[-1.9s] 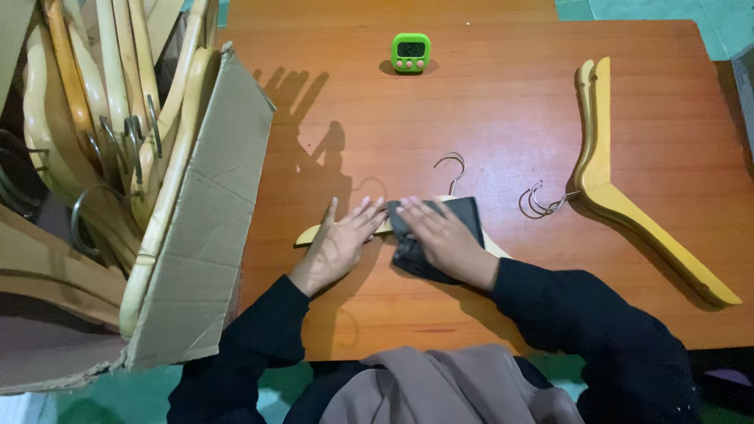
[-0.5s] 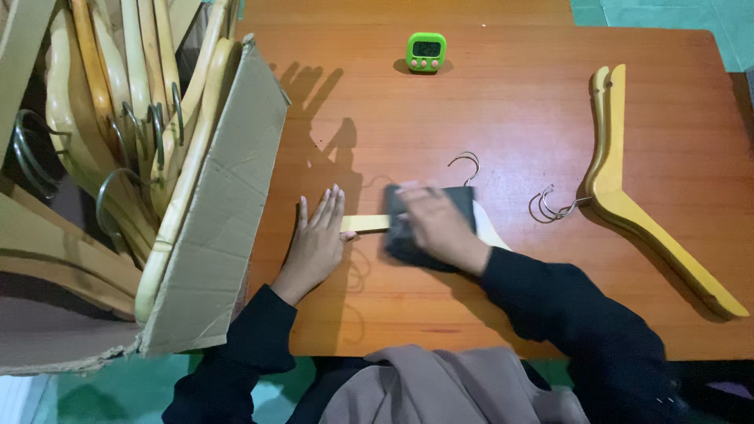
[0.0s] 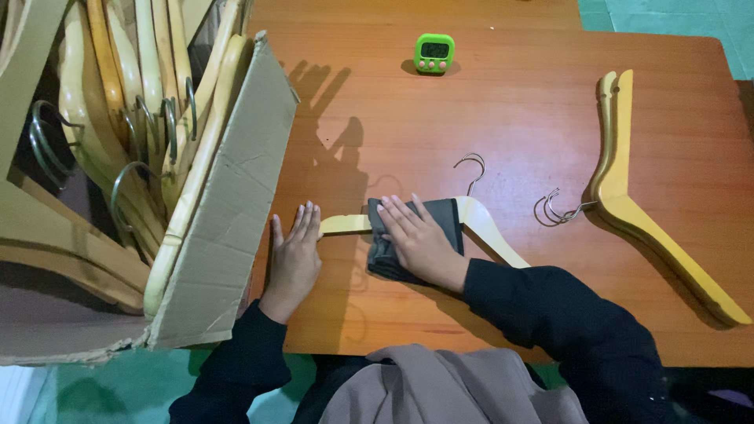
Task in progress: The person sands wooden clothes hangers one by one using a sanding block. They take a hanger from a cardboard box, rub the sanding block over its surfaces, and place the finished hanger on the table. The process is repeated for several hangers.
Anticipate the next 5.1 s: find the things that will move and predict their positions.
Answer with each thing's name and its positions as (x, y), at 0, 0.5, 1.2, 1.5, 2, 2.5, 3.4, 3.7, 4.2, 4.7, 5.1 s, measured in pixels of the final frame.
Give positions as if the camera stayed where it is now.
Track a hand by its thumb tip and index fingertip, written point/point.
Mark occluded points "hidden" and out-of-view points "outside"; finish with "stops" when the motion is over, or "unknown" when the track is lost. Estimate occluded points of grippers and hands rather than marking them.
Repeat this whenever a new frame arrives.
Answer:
pale wooden hanger: (469, 210) (467, 210) (401, 220) (445, 210) (408, 194) (385, 177) (403, 185) (402, 187) (401, 195) (432, 143) (442, 175)
dark gray folded sanding pad: (415, 239) (394, 240) (450, 233) (491, 244) (481, 247) (454, 208) (458, 208) (455, 215) (455, 207) (473, 142) (495, 187)
left hand: (307, 244)/(312, 207) (309, 241)/(314, 208) (388, 239)/(388, 205) (386, 234)/(400, 205) (338, 240)/(340, 212) (346, 235)/(332, 229) (383, 193)/(386, 162) (390, 195)/(388, 178) (392, 207)/(377, 179) (430, 177)/(405, 129) (433, 206)/(424, 154)
right hand: (389, 236)/(381, 207) (378, 242)/(355, 215) (435, 226)/(421, 198) (481, 230)/(476, 201) (468, 241)/(459, 210) (442, 202)/(427, 170) (445, 200)/(427, 177) (441, 213)/(421, 189) (444, 197)/(427, 173) (487, 126)/(470, 98) (479, 175)/(476, 140)

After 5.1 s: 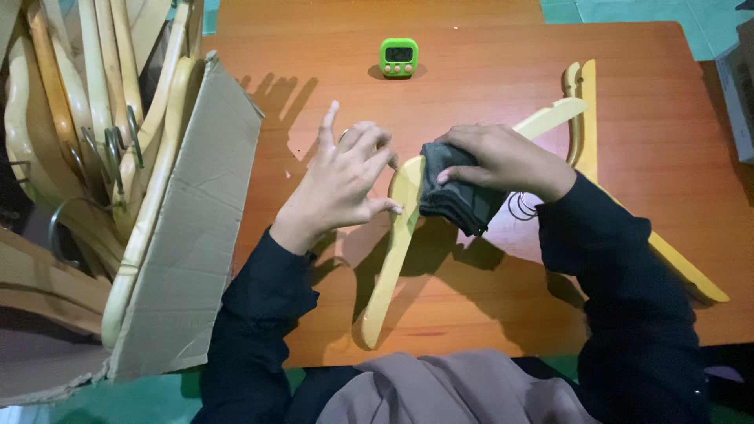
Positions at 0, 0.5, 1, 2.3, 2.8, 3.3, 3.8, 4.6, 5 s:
pale wooden hanger: (408, 181) (381, 195) (383, 221) (384, 226) (385, 228) (382, 227) (381, 221) (381, 224) (384, 227)
dark gray folded sanding pad: (459, 188) (420, 219) (426, 254) (476, 283) (447, 276) (474, 295) (426, 277) (440, 267) (465, 282)
left hand: (401, 212)/(388, 161) (353, 197)/(363, 166) (388, 249)/(360, 195) (375, 237)/(371, 194) stops
right hand: (443, 178)/(438, 144) (433, 217)/(419, 199) (433, 251)/(416, 230) (447, 265)/(438, 257) (426, 259)/(416, 235) (455, 287)/(438, 257) (410, 301)/(405, 247) (396, 270)/(395, 224) (427, 282)/(423, 240)

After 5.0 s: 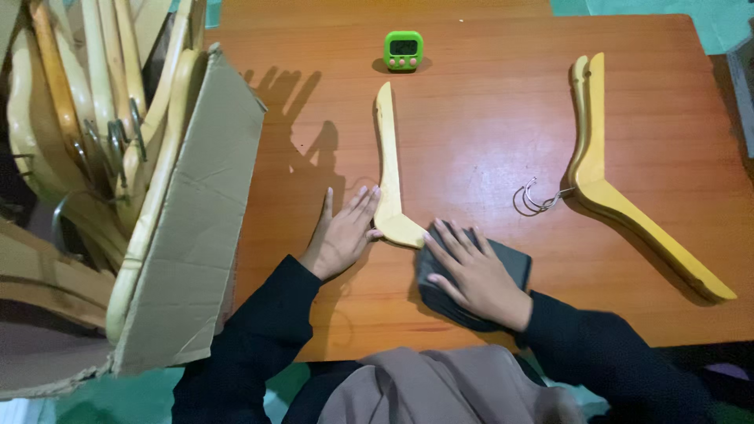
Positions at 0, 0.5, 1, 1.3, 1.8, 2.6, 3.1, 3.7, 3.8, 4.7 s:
pale wooden hanger: (390, 223) (387, 221) (381, 218) (390, 223) (400, 187) (395, 222) (410, 190) (394, 233) (395, 253) (405, 265)
dark gray folded sanding pad: (472, 278) (469, 274) (455, 256) (478, 273) (428, 232) (429, 266) (427, 238) (440, 191) (431, 218) (428, 227)
left hand: (380, 232)/(376, 190) (379, 229)/(370, 186) (374, 227)/(363, 187) (375, 231)/(374, 194) (372, 236)/(360, 194) (372, 237)/(380, 204) (371, 239)/(379, 211) (368, 237)/(381, 211) (368, 235)/(380, 209) (368, 237)/(377, 221)
right hand: (434, 277)/(429, 235) (448, 277)/(419, 248) (429, 256)/(415, 218) (462, 287)/(431, 270) (407, 234)/(388, 207) (413, 283)/(389, 255) (397, 238)/(393, 203) (415, 183)/(415, 155) (405, 216)/(402, 186) (406, 222)/(408, 191)

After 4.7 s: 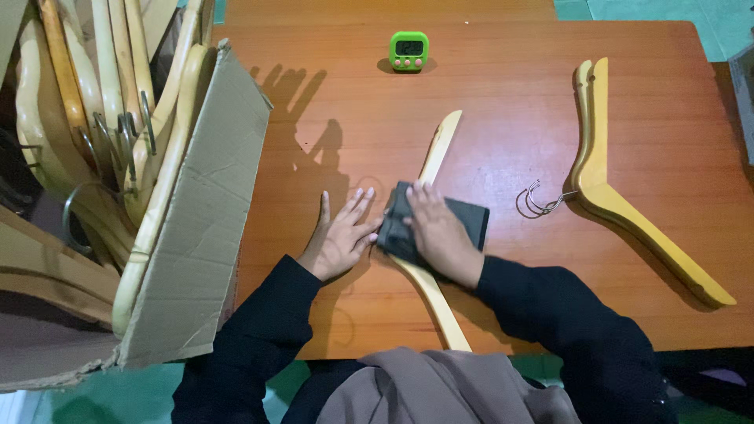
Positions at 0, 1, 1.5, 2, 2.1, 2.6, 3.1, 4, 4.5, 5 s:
pale wooden hanger: (408, 265) (397, 252) (412, 204) (412, 270) (415, 200) (398, 235) (414, 210) (420, 202) (421, 198) (439, 177)
dark gray folded sanding pad: (432, 227) (436, 214) (427, 256) (433, 228) (431, 249) (458, 168) (450, 261) (435, 246) (437, 242) (451, 224)
left hand: (371, 236)/(381, 220) (374, 237)/(370, 197) (374, 234)/(372, 196) (375, 235)/(372, 196) (375, 235)/(372, 196) (379, 237)/(375, 197) (384, 235)/(380, 197) (372, 236)/(364, 199) stops
right hand: (410, 222)/(413, 191) (410, 203)/(418, 171) (404, 252)/(397, 220) (411, 226)/(412, 195) (407, 246)/(405, 212) (436, 154)/(443, 128) (435, 263)/(416, 230) (423, 255)/(397, 228) (419, 245)/(400, 219) (427, 219)/(422, 189)

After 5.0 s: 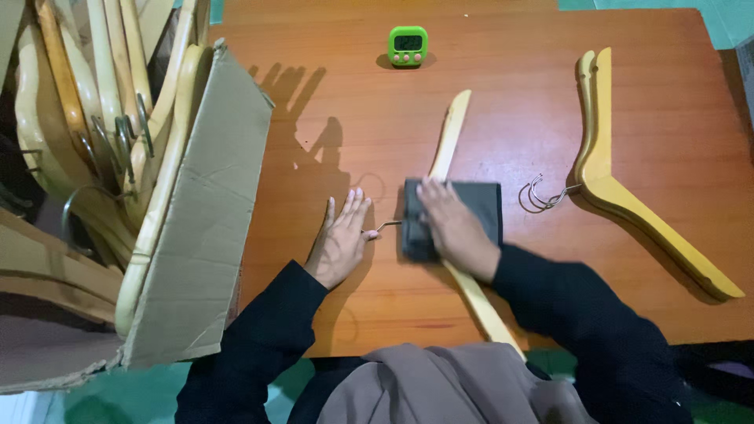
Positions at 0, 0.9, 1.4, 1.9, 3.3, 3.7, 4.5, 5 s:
pale wooden hanger: (441, 174) (442, 174) (420, 233) (418, 207) (377, 215) (441, 206) (672, 139) (670, 136)
dark gray folded sanding pad: (452, 221) (454, 224) (458, 192) (446, 251) (471, 193) stops
left hand: (373, 233)/(364, 199) (371, 232)/(366, 200) (369, 232)/(366, 199) (366, 229)/(362, 197) (384, 254)/(356, 189) (434, 235)/(417, 185) (578, 203)/(568, 142) (558, 195)/(560, 161)
right hand: (428, 216)/(423, 187) (431, 218)/(431, 189) (437, 183)/(437, 156) (422, 257)/(409, 227) (408, 271)/(406, 238) (463, 261)/(457, 227) (651, 219)/(656, 187) (651, 210)/(651, 179)

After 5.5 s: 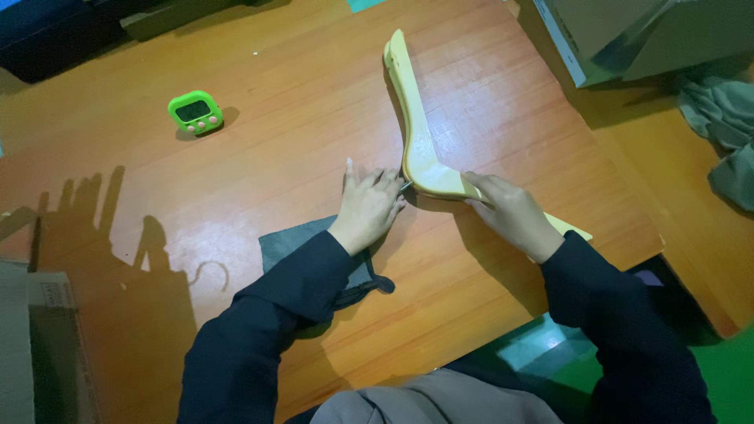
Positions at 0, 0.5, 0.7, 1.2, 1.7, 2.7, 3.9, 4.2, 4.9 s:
pale wooden hanger: (423, 172) (424, 163) (425, 168) (380, 207) stops
dark gray folded sanding pad: (297, 247) (297, 247) (297, 247) (327, 271) (341, 294) (341, 294) (341, 294) (341, 294) (296, 359)
stack of wooden hangers: (415, 184) (415, 176) (417, 184) (370, 222) stops
pale wooden hanger: outside outside outside outside outside outside (120, 218) (248, 243) (275, 255)
left hand: (399, 202)/(400, 179) (397, 192)/(398, 165) (396, 203)/(391, 162) (325, 269)/(289, 223) (219, 376)/(155, 339) outside outside (195, 414)/(174, 376) (206, 381)/(199, 348)
right hand: (467, 201)/(466, 173) (463, 194)/(463, 164) (460, 207)/(461, 170) (353, 272)/(338, 239) (232, 335)/(190, 297) outside (112, 323)/(77, 333) (224, 317)/(208, 317) (311, 332)/(303, 320)

